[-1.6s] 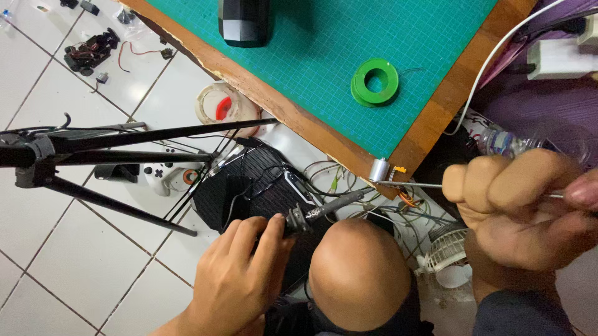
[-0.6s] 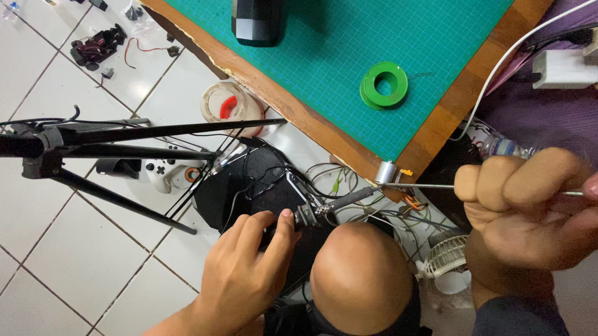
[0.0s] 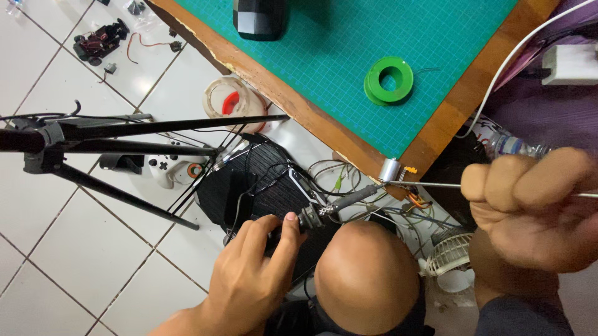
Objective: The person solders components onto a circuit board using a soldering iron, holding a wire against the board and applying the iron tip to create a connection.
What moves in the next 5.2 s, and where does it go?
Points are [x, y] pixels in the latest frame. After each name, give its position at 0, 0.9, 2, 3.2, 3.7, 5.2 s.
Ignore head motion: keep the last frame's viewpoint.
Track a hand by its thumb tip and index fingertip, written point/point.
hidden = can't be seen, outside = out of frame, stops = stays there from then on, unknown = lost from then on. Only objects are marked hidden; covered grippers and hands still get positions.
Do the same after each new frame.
black soldering iron: [310, 217] [310, 220] [308, 222] [305, 225] [304, 229] [307, 224]
blue-handled screwdriver: [540, 192] [543, 187] [573, 209] [554, 215] [531, 236] [573, 158]
left hand: [301, 237]/[291, 212] [300, 239]/[294, 216] [297, 241]/[288, 217] [283, 256]/[288, 222] [284, 264]/[287, 231] [285, 255]/[291, 223]
right hand: outside/[540, 214] [591, 209]/[551, 205] outside/[575, 235] outside/[569, 235] outside/[526, 240] outside/[591, 182]

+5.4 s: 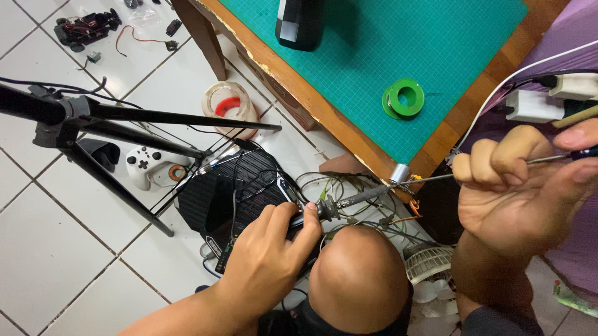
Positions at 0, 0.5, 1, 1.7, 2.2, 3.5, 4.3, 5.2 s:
blue-handled screwdriver: [519, 164] [518, 163] [515, 151] [521, 179] [516, 150] [521, 176] [509, 131] [518, 128]
right hand: outside/[527, 185] outside/[512, 188] outside/[529, 168] outside/[524, 194] outside/[531, 169] outside/[525, 195] [579, 127]/[530, 124] [562, 121]/[530, 116]

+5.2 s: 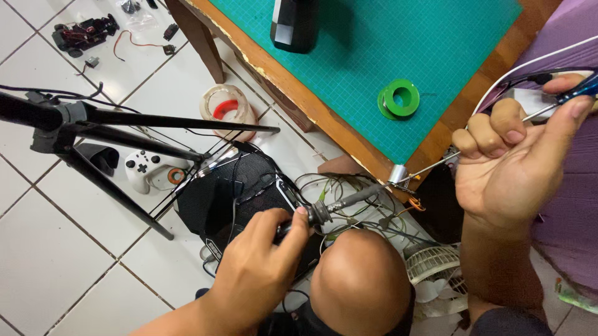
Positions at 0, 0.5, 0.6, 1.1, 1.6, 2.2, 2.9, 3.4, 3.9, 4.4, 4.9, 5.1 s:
black soldering iron: [319, 213] [307, 197] [304, 196] [298, 193] [292, 198] [300, 206] [312, 235] [314, 232] stops
blue-handled screwdriver: [512, 125] [531, 104] [518, 81] [443, 72] [426, 86] stops
small green circuit board with motor and wires: [398, 181] [398, 181] [398, 181] [398, 181] [395, 187] [407, 188] [407, 207] [398, 202] [397, 202] stops
left hand: [300, 239]/[305, 209] [299, 216]/[292, 200] [297, 215]/[290, 201] [290, 216]/[283, 203] [284, 221]/[277, 206] [290, 227]/[283, 210] [296, 245]/[290, 219] [299, 244]/[291, 217] stops
right hand: [559, 118]/[527, 113] [572, 82]/[553, 80] [568, 55]/[553, 53] [440, 40]/[449, 43] [421, 197]/[390, 169] [419, 197]/[410, 171] [415, 221]/[396, 194] [408, 222]/[393, 195] [404, 221]/[392, 196] stops

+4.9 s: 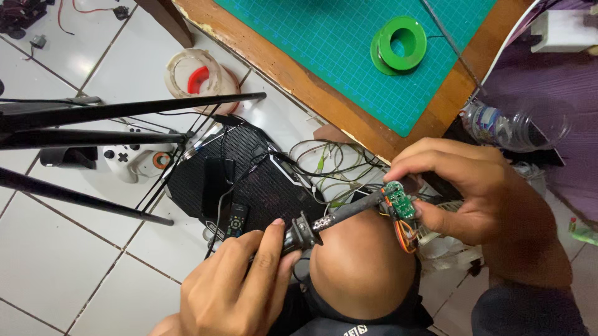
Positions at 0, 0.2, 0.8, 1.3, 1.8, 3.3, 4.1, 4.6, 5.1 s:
black soldering iron: [303, 232] [305, 231] [304, 232] [305, 233] [305, 235] [298, 252] [306, 254] [306, 246] [295, 233]
small green circuit board with motor and wires: [399, 201] [399, 201] [399, 201] [397, 203] [393, 204] [345, 276] [326, 266] [327, 260] [321, 248]
left hand: [291, 247]/[274, 220] [292, 247]/[276, 220] [293, 249]/[277, 221] [294, 251]/[278, 224] [295, 254]/[278, 228] [331, 307]/[304, 264] [324, 279]/[313, 258] [321, 266]/[317, 250] [318, 263]/[315, 250]
right hand: [411, 207]/[395, 176] [412, 207]/[396, 176] [413, 207]/[397, 176] [409, 209]/[395, 177] [406, 214]/[396, 179] [357, 273]/[365, 247] [345, 264]/[348, 232] [347, 253]/[350, 231] [346, 242]/[353, 222]

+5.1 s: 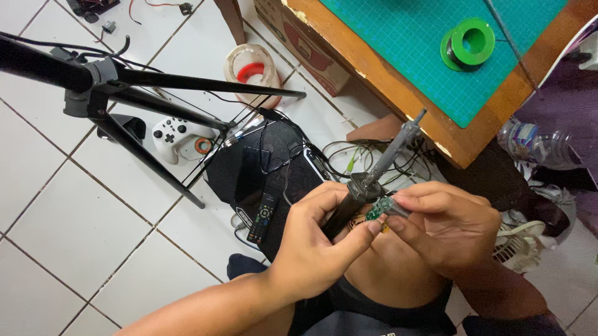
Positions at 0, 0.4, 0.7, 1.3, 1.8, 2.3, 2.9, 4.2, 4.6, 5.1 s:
black soldering iron: [364, 187] [361, 185] [360, 183] [362, 132] [411, 8] [421, 5] stops
small green circuit board with motor and wires: [382, 208] [379, 208] [379, 207] [431, 187] [462, 167] [454, 167] [430, 205] [423, 209] [425, 215] [421, 230]
left hand: [374, 226]/[370, 216] [373, 226]/[367, 216] [372, 223]/[366, 213] [350, 170]/[353, 156] [411, 54]/[386, 47] [450, 80]/[419, 65] [438, 221]/[441, 196] [432, 223]/[425, 199] [435, 232]/[433, 208] [420, 246]/[426, 219]
right hand: [391, 220]/[401, 200] [390, 222]/[401, 206] [391, 223]/[400, 205] [444, 196]/[456, 176] [476, 177]/[487, 152] [468, 176]/[474, 149] [433, 218]/[446, 191] [427, 220]/[440, 208] [431, 221]/[446, 210] [419, 241]/[428, 211]

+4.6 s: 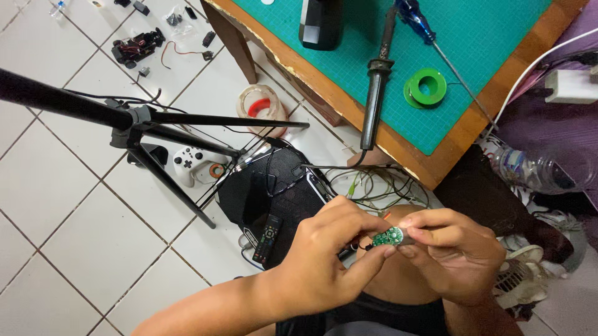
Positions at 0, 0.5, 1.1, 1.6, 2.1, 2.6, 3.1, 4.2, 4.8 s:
small green circuit board with motor and wires: [389, 237] [385, 250] [379, 259] [379, 263] [383, 268] [380, 261] [376, 238] [396, 229] [400, 238]
left hand: [389, 251]/[386, 231] [379, 262]/[380, 239] [359, 263]/[367, 250] [353, 262]/[362, 256] [351, 270]/[359, 259] [366, 259]/[368, 245] [373, 251]/[370, 229] [382, 245]/[388, 223] [363, 214]/[368, 200]
right hand: [401, 243]/[412, 234] [390, 260]/[396, 234] [380, 279]/[379, 246] [377, 280]/[381, 257] [379, 284]/[385, 258] [383, 272]/[386, 246] [383, 246]/[386, 224] [401, 240]/[406, 215] [413, 254]/[412, 229]

